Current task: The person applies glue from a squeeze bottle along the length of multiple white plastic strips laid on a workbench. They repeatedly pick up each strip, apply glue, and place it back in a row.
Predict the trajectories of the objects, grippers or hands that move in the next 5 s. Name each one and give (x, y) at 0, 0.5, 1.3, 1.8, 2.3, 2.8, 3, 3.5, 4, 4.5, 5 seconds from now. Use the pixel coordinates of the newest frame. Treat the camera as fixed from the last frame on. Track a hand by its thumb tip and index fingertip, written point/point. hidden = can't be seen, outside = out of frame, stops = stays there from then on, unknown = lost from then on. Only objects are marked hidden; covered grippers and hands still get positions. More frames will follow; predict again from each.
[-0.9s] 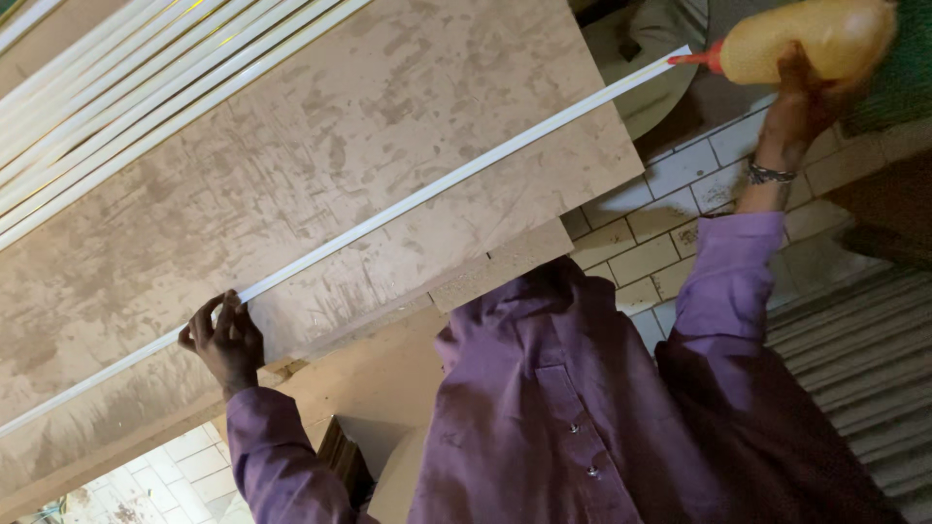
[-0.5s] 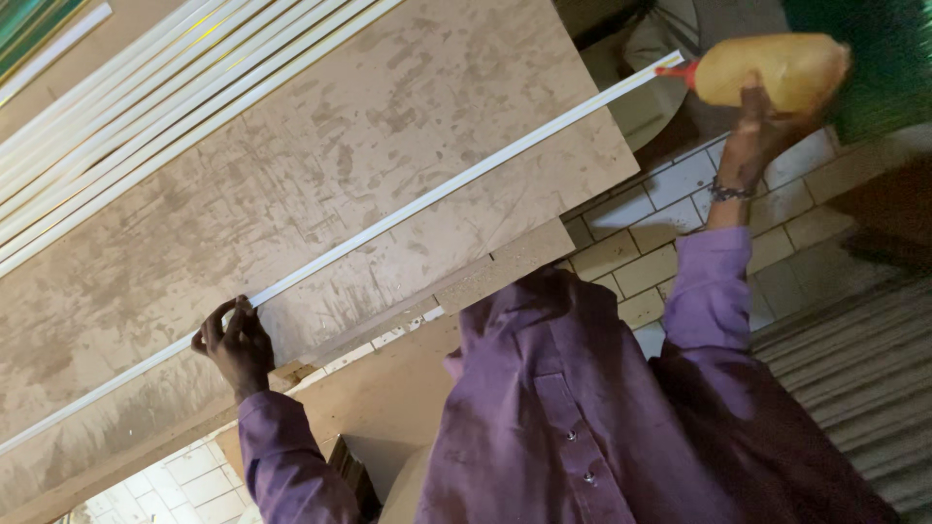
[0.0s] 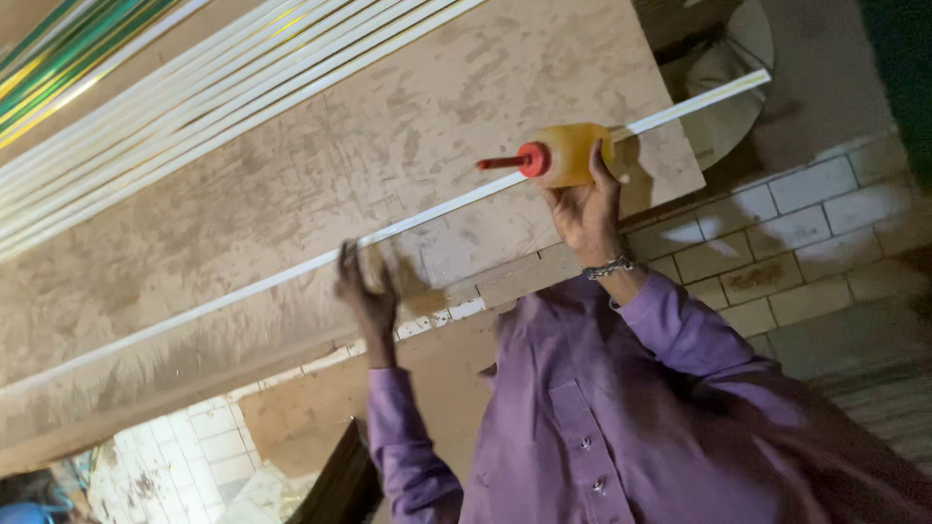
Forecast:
yellow glue squeeze bottle with red nozzle: (565, 156) (535, 183) (501, 205) (478, 345) (347, 464) (256, 474) (208, 486) (123, 467) (80, 443) (103, 451) (79, 436)
long white plastic strip: (379, 234) (392, 233) (392, 233) (392, 233) (392, 233) (392, 233) (392, 233) (392, 233) (392, 233) (97, 383) (133, 363)
left hand: (389, 264)/(359, 236) (567, 192)/(494, 167) (530, 203)/(468, 207) (495, 340)/(459, 365) (358, 451)/(346, 476) (258, 463)/(251, 483) (212, 473)/(203, 498) (133, 462)/(117, 476) (96, 443)/(71, 447) (115, 455)/(94, 451) (93, 442)/(69, 434)
right hand: (597, 148)/(568, 144) (658, 197)/(649, 155) (741, 156)/(702, 132) (593, 143)/(538, 133) (270, 299)/(230, 302) (134, 379)/(104, 373) (128, 389)/(100, 384) (95, 415)/(77, 407) (81, 421)/(63, 412) (91, 402)/(73, 395) (129, 375)/(114, 376)

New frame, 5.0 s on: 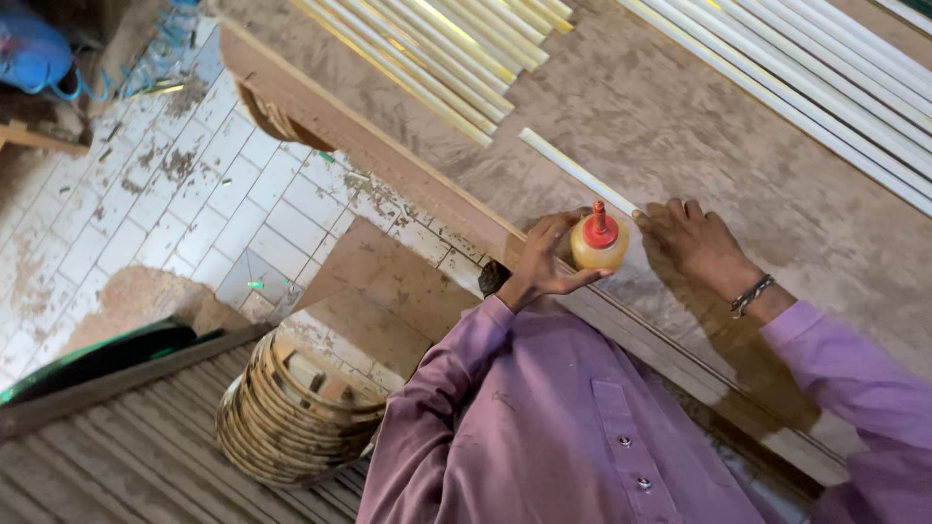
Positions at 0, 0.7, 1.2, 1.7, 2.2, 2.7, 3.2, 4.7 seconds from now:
yellow glue squeeze bottle with red nozzle: (599, 242) (858, 481) (869, 521) outside outside (874, 516) outside outside
long white plastic strip: (699, 256) (718, 375) (790, 312) (763, 236) (760, 222) (805, 255) (750, 226) (750, 226)
left hand: (605, 272)/(586, 219) (766, 389)/(800, 356) (842, 301)/(856, 299) (845, 258)/(841, 251) (848, 247)/(843, 243) (854, 246)/(865, 227) (856, 259)/(867, 203) (678, 340)/(660, 338)
right hand: (661, 245)/(636, 215) (817, 465)/(930, 508) (832, 499)/outside (858, 513)/outside (860, 502)/outside (839, 493)/outside (843, 503)/outside outside

